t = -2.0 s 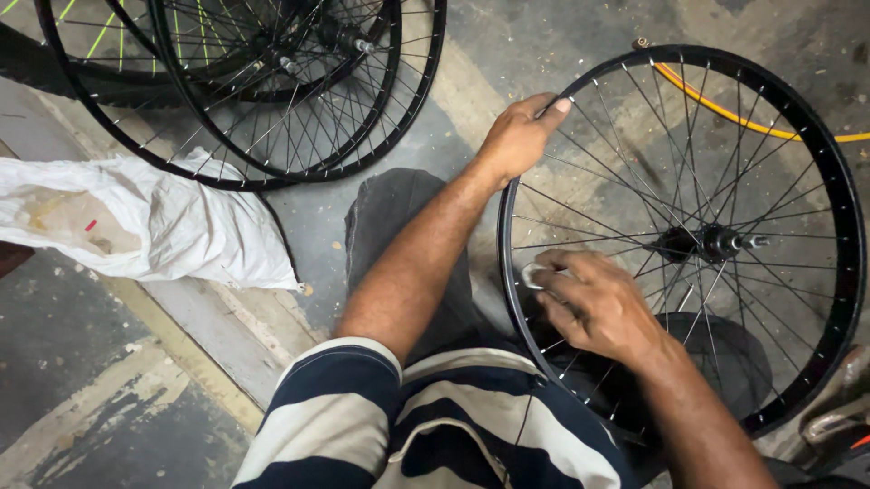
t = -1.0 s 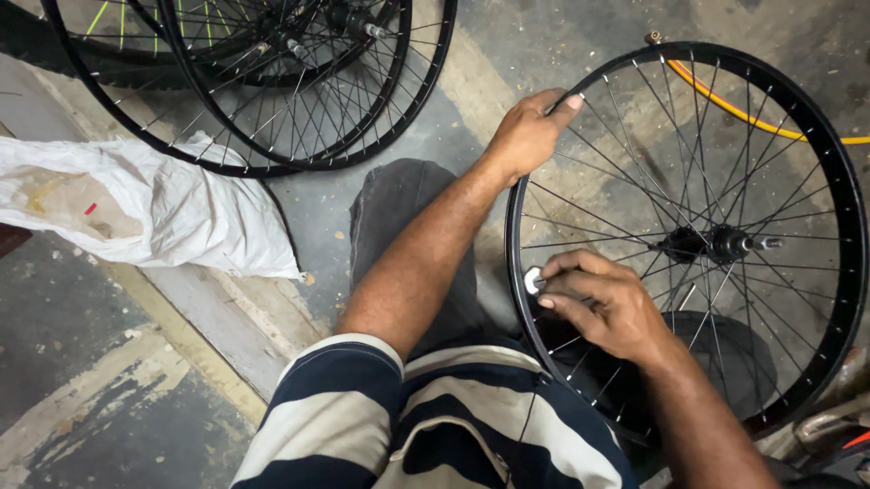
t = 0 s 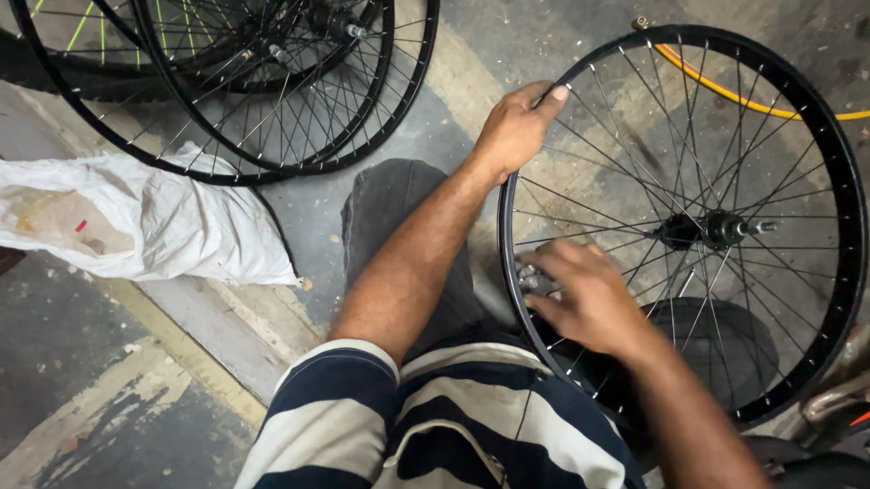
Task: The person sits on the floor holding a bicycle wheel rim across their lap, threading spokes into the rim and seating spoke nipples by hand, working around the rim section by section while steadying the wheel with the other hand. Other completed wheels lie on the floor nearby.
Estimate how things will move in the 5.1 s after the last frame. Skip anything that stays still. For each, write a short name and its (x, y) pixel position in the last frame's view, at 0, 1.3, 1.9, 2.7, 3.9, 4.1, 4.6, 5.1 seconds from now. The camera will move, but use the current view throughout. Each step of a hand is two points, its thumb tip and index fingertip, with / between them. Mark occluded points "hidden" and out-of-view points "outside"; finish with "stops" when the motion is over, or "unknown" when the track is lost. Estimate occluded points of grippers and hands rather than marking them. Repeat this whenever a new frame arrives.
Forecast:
black spoked bicycle wheel: (687, 231) (685, 231) (665, 251) (693, 241) stops
small round metal spoke wrench: (531, 278) (530, 280) (527, 308) hidden (529, 283) (530, 285) (523, 283) (524, 281)
left hand: (562, 90)/(558, 90) (557, 97)/(554, 92) (569, 98)/(556, 101) (563, 111)/(544, 92) (567, 116)/(543, 91) stops
right hand: (532, 300)/(528, 267) (527, 308)/(521, 261) (526, 330)/(521, 293) (526, 281)/(529, 268) (523, 304)/(520, 269) (526, 300)/(531, 265) (523, 311)/(530, 273) (529, 298)/(530, 268)

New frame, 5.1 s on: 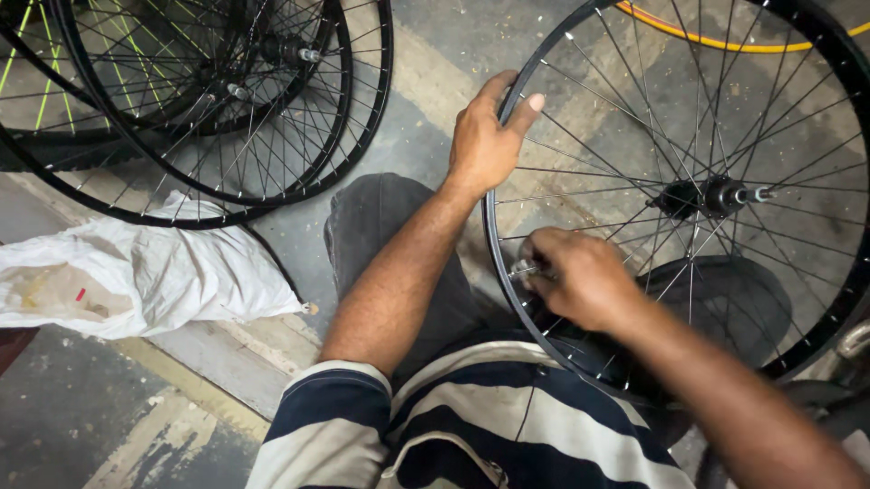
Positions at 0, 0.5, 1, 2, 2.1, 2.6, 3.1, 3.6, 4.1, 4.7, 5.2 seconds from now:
small round metal spoke wrench: (523, 269) (521, 273) (526, 273) (522, 271) (519, 274) (556, 274) (564, 244) (509, 244) (514, 247) stops
left hand: (540, 100)/(512, 71) (539, 99)/(512, 74) (541, 100)/(512, 73) (541, 100)/(511, 72) (538, 101)/(509, 75) (530, 80)/(520, 69) (522, 100)/(505, 80) stops
right hand: (532, 285)/(527, 255) (535, 280)/(535, 251) (527, 294)/(529, 268) (530, 290)/(533, 270) (529, 293)/(532, 277) (563, 304)/(565, 286) (566, 274)/(564, 251) (521, 258)/(516, 244) (522, 272)/(511, 241) (525, 260)/(524, 231) (514, 265)/(510, 236)

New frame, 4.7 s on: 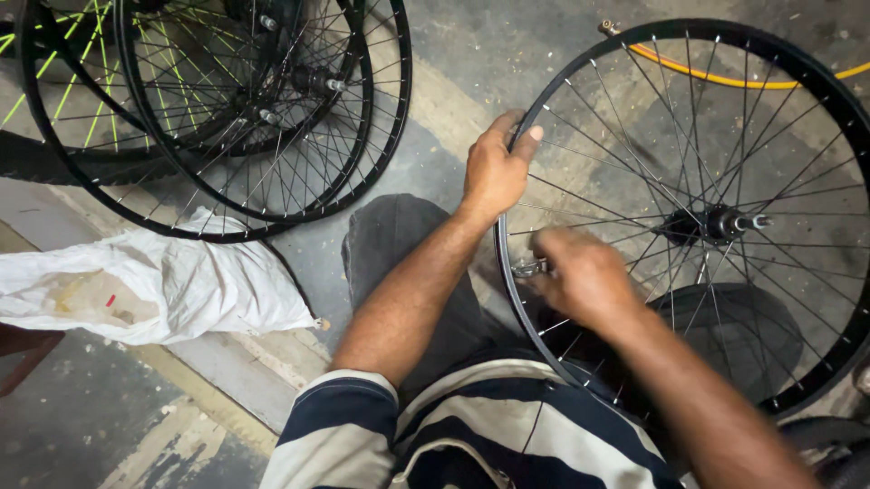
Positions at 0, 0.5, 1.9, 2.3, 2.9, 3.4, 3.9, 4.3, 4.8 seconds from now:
small round metal spoke wrench: (529, 268) (528, 265) (526, 265) (525, 269) (534, 296) (529, 279) (523, 263) stops
left hand: (536, 131)/(520, 113) (536, 130)/(519, 112) (541, 128)/(523, 109) (543, 128)/(525, 109) (553, 109)/(548, 110) (534, 122)/(519, 109) (538, 124)/(526, 113) stops
right hand: (534, 281)/(534, 253) (523, 286)/(519, 257) (528, 281)/(528, 248) (533, 276)/(535, 258) (539, 318)/(542, 301) (518, 262)/(523, 255) (525, 284)/(522, 247) (519, 280)/(513, 254) (522, 283)/(534, 259)

